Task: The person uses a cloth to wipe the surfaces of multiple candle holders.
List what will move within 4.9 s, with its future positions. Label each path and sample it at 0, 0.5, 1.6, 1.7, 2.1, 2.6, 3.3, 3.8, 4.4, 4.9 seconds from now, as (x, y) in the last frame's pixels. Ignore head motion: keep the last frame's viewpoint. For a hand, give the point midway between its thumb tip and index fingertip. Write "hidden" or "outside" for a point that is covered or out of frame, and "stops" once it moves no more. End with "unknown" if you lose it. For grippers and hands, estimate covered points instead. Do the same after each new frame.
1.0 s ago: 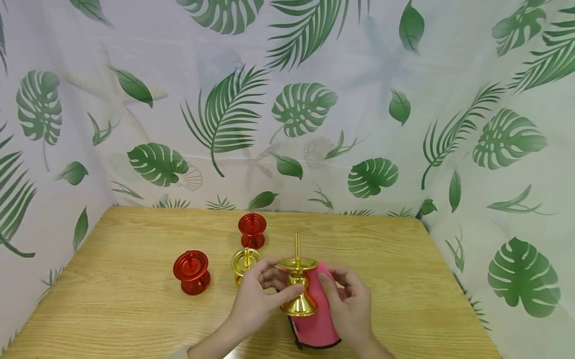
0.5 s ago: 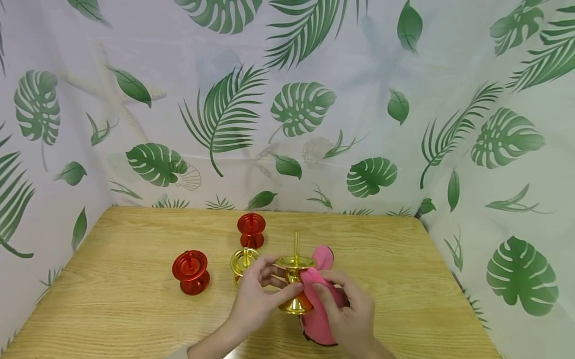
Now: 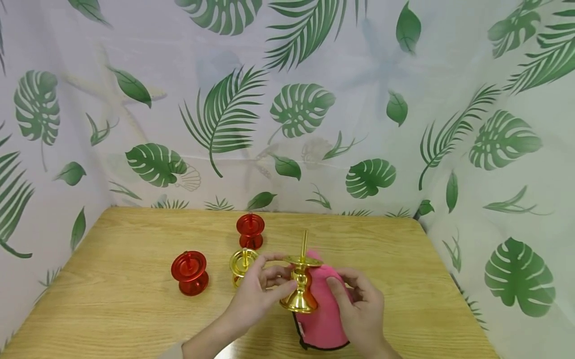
pink cloth with black trim: (323, 308) (327, 310) (327, 310) (327, 312) (325, 311) (323, 291) (327, 307) (328, 307) (323, 283) (322, 305)
right hand: (334, 267) (333, 268) (327, 274) (329, 270) (328, 269) (321, 285) (329, 271) (331, 272) (315, 287) (323, 280)

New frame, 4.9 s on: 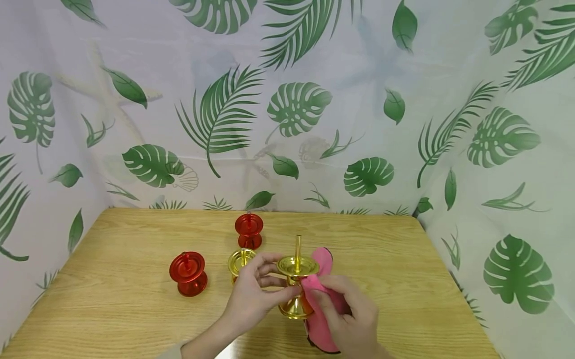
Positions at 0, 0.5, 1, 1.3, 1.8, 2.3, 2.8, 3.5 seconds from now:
gold candle holder: (296, 283) (286, 282) (231, 250) (194, 228) (172, 222) (181, 230) (190, 235) (191, 234)
pink cloth with black trim: (320, 304) (323, 305) (320, 298) (321, 294) (328, 290) (337, 289) (335, 282) (339, 284)
left hand: (302, 264) (289, 262) (240, 239) (206, 222) (185, 214) (193, 222) (202, 229) (203, 228)
right hand: (320, 279) (334, 261) (340, 248) (342, 245) (348, 243) (360, 244) (359, 238) (363, 244)

